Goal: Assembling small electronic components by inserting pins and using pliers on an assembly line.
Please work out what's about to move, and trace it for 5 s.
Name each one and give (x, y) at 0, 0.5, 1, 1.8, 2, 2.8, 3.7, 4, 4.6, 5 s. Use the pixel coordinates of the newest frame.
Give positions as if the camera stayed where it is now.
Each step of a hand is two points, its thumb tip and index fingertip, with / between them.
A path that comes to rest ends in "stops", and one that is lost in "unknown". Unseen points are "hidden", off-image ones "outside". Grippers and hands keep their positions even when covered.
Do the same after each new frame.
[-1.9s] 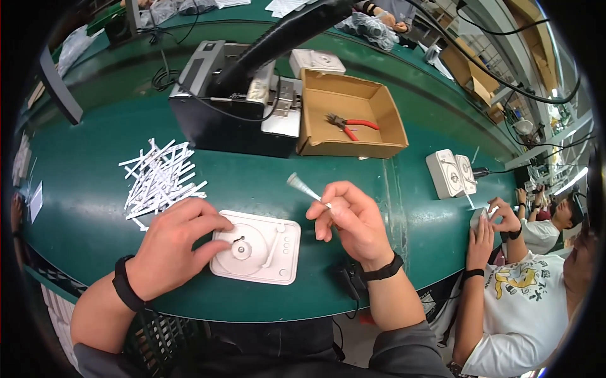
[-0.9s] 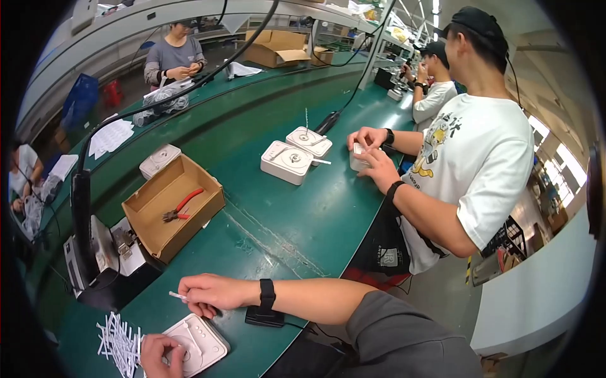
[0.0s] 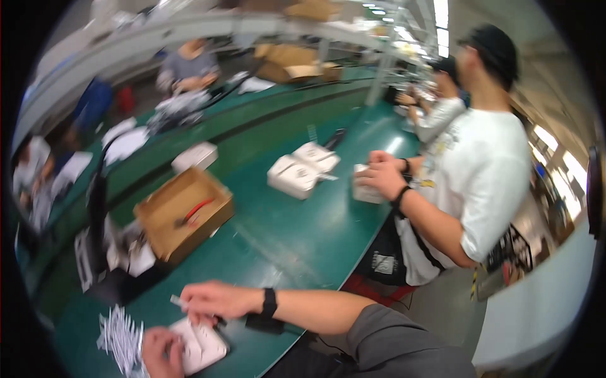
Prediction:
white turntable-style plastic player: (196, 345) (175, 344) (176, 344) (188, 345) (192, 345) (179, 344) (184, 347) stops
thin white strip: (180, 302) (212, 315) (202, 303) (193, 303) (187, 306) (195, 303) (205, 318) (193, 310) (197, 321) (201, 319)
left hand: (179, 342)/(177, 339) (182, 333)/(179, 331) (189, 336)/(185, 330) (197, 341)/(190, 336) (182, 336)/(179, 335) (189, 334)/(184, 329) (191, 333)/(187, 332) (189, 330)/(190, 330) stops
right hand: (188, 304)/(186, 309) (207, 315)/(202, 320) (207, 303)/(209, 311) (197, 305)/(195, 306) (187, 308)/(188, 312) (195, 305)/(197, 306) (199, 326)/(203, 320) (195, 315)/(200, 313) (198, 323)/(204, 321) (199, 324)/(203, 322)

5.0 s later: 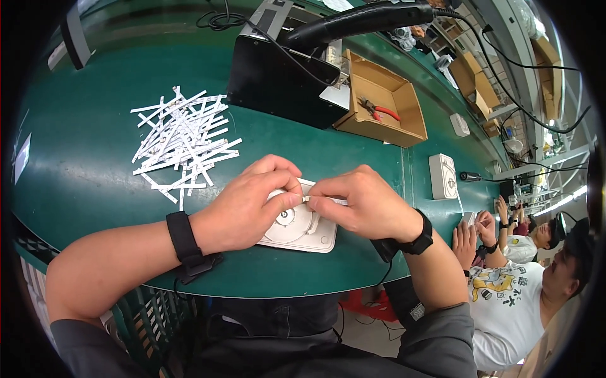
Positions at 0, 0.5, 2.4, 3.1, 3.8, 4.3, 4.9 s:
white turntable-style plastic player: (298, 217) (296, 215) hidden (450, 165) stops
white turntable-style plastic player: hidden hidden (116, 349) (125, 338) (250, 245) (303, 208) (298, 204)
thin white strip: hidden hidden hidden hidden (264, 123) (376, 132) (355, 168)
left hand: (293, 198)/(290, 200) (294, 199)/(291, 202) (113, 365)/(109, 362) (131, 357)/(110, 341) (220, 256)/(219, 238) (304, 198)/(304, 172) (311, 189)/(308, 184)

